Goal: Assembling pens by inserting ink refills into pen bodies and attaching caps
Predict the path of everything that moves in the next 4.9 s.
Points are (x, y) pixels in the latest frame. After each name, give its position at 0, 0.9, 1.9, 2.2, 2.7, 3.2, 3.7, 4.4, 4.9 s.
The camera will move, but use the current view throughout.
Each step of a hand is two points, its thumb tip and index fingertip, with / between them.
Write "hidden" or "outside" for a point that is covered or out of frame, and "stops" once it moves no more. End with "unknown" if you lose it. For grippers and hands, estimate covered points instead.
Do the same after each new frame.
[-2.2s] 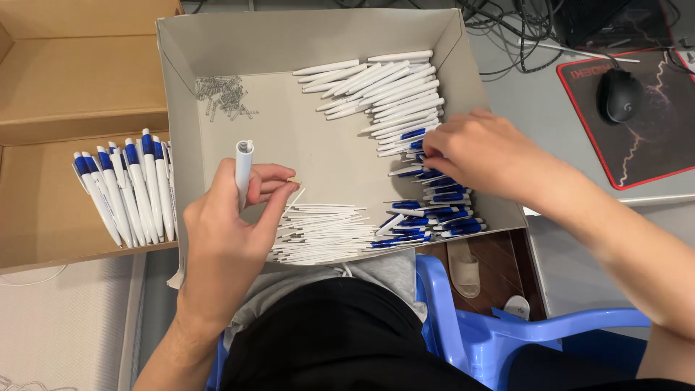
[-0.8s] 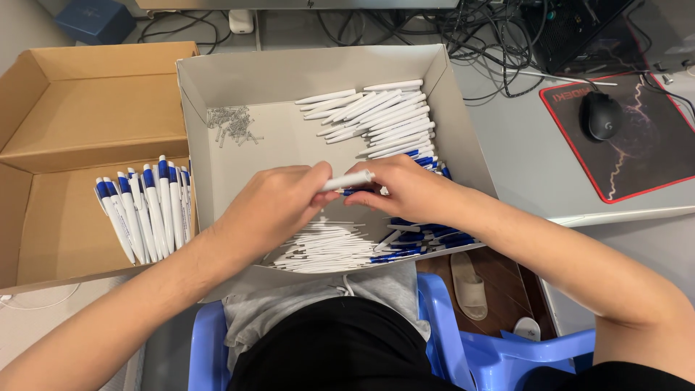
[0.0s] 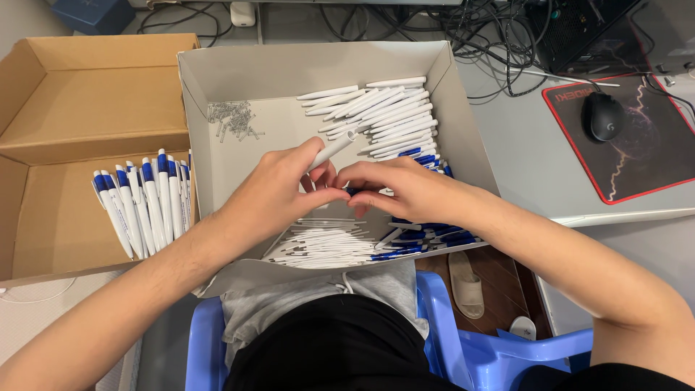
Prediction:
white pen barrel: (329, 151) (309, 173) (318, 194) (318, 189) (317, 192) (319, 201) (322, 206) (320, 198) (326, 207)
blue pen cap with white clip: (353, 191) (365, 179) (376, 185) (376, 181) (377, 182) (374, 189) (368, 195) (357, 193) (353, 204)
left hand: (342, 196)/(315, 181) (312, 183)/(294, 194) (316, 198)/(316, 200) (313, 195)/(303, 200) (313, 198)/(301, 205) (317, 207)/(319, 204) (326, 214)/(327, 207) (327, 202)/(328, 195) (335, 221)/(337, 204)
right hand: (353, 202)/(342, 193) (360, 188)/(355, 170) (356, 189)/(353, 181) (358, 186)/(356, 179) (359, 188)/(356, 179) (358, 196)/(358, 187) (356, 206)/(367, 194) (362, 200)/(359, 187) (362, 203)/(360, 200)

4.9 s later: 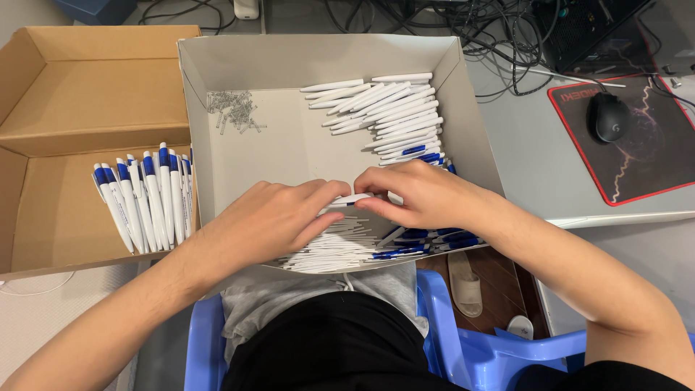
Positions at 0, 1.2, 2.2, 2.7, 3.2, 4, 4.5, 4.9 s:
white pen barrel: (328, 203) (338, 210) (342, 210) (331, 202) (336, 200) (338, 196) (341, 203) (333, 195)
left hand: (338, 217)/(340, 200) (339, 215)/(337, 208) (336, 214)/(339, 206) (335, 213)/(329, 202) (336, 206)/(334, 199) (335, 204)/(330, 199) (339, 210)/(342, 197) (333, 203)/(333, 193)
right hand: (365, 199)/(362, 197) (362, 205)/(380, 217) (362, 201)/(379, 213) (361, 204)/(363, 204) (358, 211)/(360, 195) (358, 203)/(361, 196) (365, 191)/(369, 203) (362, 197)/(361, 192)

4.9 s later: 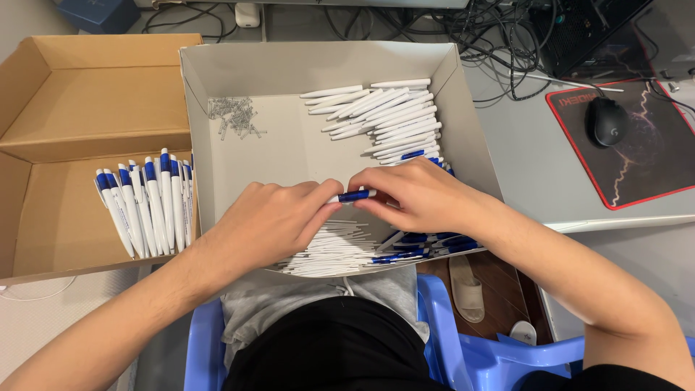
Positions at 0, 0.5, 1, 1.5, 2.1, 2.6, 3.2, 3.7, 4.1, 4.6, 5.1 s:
white pen barrel: (331, 200) (341, 201) (335, 204) (338, 204) (335, 205) (337, 206) (335, 207) (331, 208) (327, 199) (326, 196) (324, 187)
blue pen cap with white clip: (355, 195) (357, 198) (349, 202) (351, 203) (351, 204) (351, 206) (361, 204) (360, 207) (358, 199) (363, 192) (367, 182)
left hand: (331, 207)/(331, 198) (337, 208)/(341, 197) (337, 211)/(334, 201) (339, 214)/(340, 199) (338, 216)/(337, 201) (338, 214)/(334, 203) (338, 215)/(333, 204) (333, 215)/(326, 207) (330, 208)/(328, 198) (324, 202)/(324, 199) (318, 193)/(328, 194)
right hand: (359, 201)/(359, 197) (355, 202)/(358, 200) (362, 196)/(370, 206) (362, 196)/(366, 206) (362, 197)/(371, 206) (361, 199)/(374, 209) (359, 209)/(360, 203) (356, 213)/(359, 207) (364, 188)/(376, 205) (362, 192)/(365, 197) (360, 194)/(355, 172)

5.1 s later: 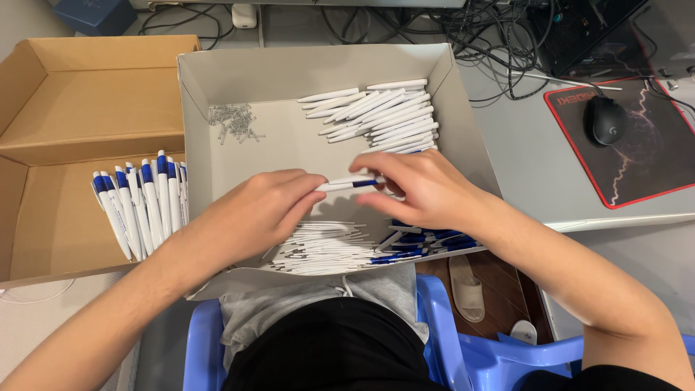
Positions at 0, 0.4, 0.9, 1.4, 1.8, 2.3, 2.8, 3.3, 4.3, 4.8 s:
white pen barrel: (323, 188) (323, 200) (329, 210) (124, 177) hidden hidden hidden hidden hidden hidden
blue pen cap with white clip: (366, 182) (365, 194) (235, 164) (124, 138) hidden hidden hidden hidden hidden hidden
thin white ink refill: hidden hidden hidden (285, 232) (285, 232) (285, 232) (285, 232) (292, 212) (326, 163) (328, 177)
left hand: (317, 193)/(327, 195) (318, 207)/(315, 226) (295, 210)/(318, 206) (130, 182)/(120, 156) (153, 200)/(136, 183) (255, 194)/(246, 189) (272, 226)/(264, 224) (276, 218)/(267, 222) (267, 130)/(268, 128) (252, 139)/(255, 135)
right hand: (359, 194)/(354, 172) (361, 195)/(352, 184) (357, 203)/(355, 224) (396, 183)/(398, 189) (396, 189)/(402, 195) (397, 191)/(406, 196) (394, 153)/(392, 151) (384, 149)/(381, 143) (338, 181)/(340, 180) (346, 186)/(346, 188)

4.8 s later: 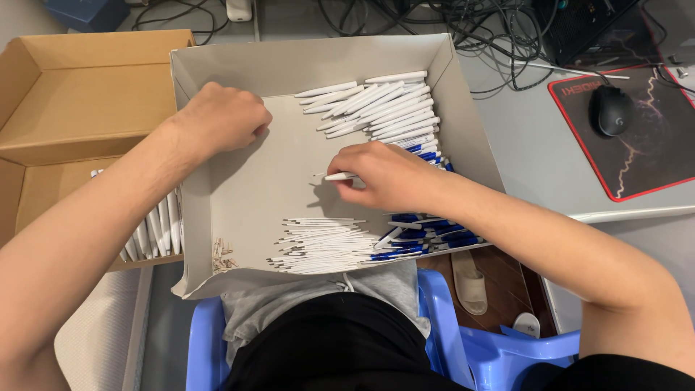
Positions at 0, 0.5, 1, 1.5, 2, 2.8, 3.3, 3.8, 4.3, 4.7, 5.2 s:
white pen barrel: (347, 176) (356, 177) (357, 170) (356, 171) (357, 172) (357, 172) (378, 141) (422, 211) (405, 205) (401, 207) (408, 212)
thin white ink refill: (323, 175) (323, 167) (327, 160) (328, 161) (329, 162) (329, 163) (334, 130) (362, 199) (356, 198) (353, 201) (356, 203)
small metal spring: hidden hidden hidden hidden hidden hidden hidden (313, 206) (315, 206) (318, 209) (333, 205)
left hand: (247, 137)/(250, 133) (252, 126)/(247, 125) (239, 114)/(239, 112) (242, 126)/(249, 121) (247, 136)/(248, 135) (254, 129)/(251, 127) (268, 125)/(269, 123) (305, 209)/(308, 208) (307, 212)/(313, 210) (310, 212)/(317, 214) (338, 212)/(335, 197)
right hand: (341, 184)/(342, 185) (353, 174)/(332, 171) (361, 166)/(330, 159) (362, 165)/(331, 160) (359, 166)/(333, 163) (359, 167)/(332, 164) (373, 143)/(337, 125) (386, 197)/(381, 193) (381, 196)/(373, 196) (373, 198)/(368, 202) (373, 201)/(367, 206)

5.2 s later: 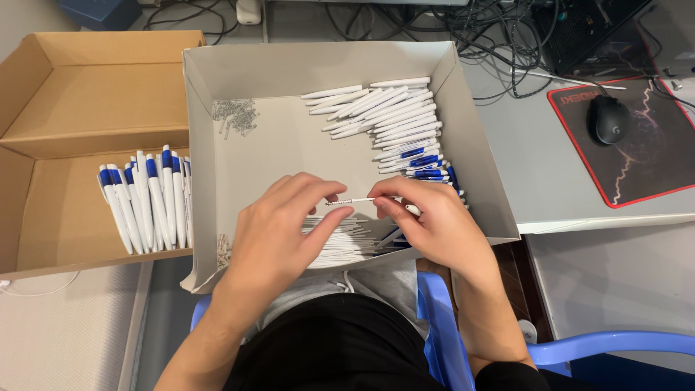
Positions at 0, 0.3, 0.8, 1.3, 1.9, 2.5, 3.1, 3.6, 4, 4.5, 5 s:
white pen barrel: (414, 210) (414, 210) (417, 204) (422, 199) (327, 167) (301, 188) (322, 200) (297, 218) (239, 183) (265, 188) (254, 188)
thin white ink refill: (365, 200) (364, 203) (370, 204) (377, 195) (385, 185) (392, 182) (379, 188) hidden hidden hidden hidden
small metal spring: (341, 202) (348, 202) hidden hidden (360, 184) (367, 185) hidden hidden hidden hidden hidden
left hand: (346, 208)/(343, 194) (340, 205)/(344, 209) (361, 209)/(363, 204) (406, 208)/(403, 179) (276, 182)/(272, 169) (246, 200)/(251, 187) (285, 218)/(287, 210) (287, 232)/(295, 218) (256, 214)/(254, 206) (272, 223)/(264, 201) (266, 222)/(259, 204)
right hand: (380, 198)/(374, 204) (381, 199)/(375, 206) (389, 198)/(382, 214) (410, 207)/(386, 198) (394, 186)/(388, 192) (400, 182)/(393, 188) (390, 186)/(377, 189) (294, 240)/(262, 180) (314, 168)/(319, 170) (393, 173)/(394, 178) (406, 203)/(405, 195)

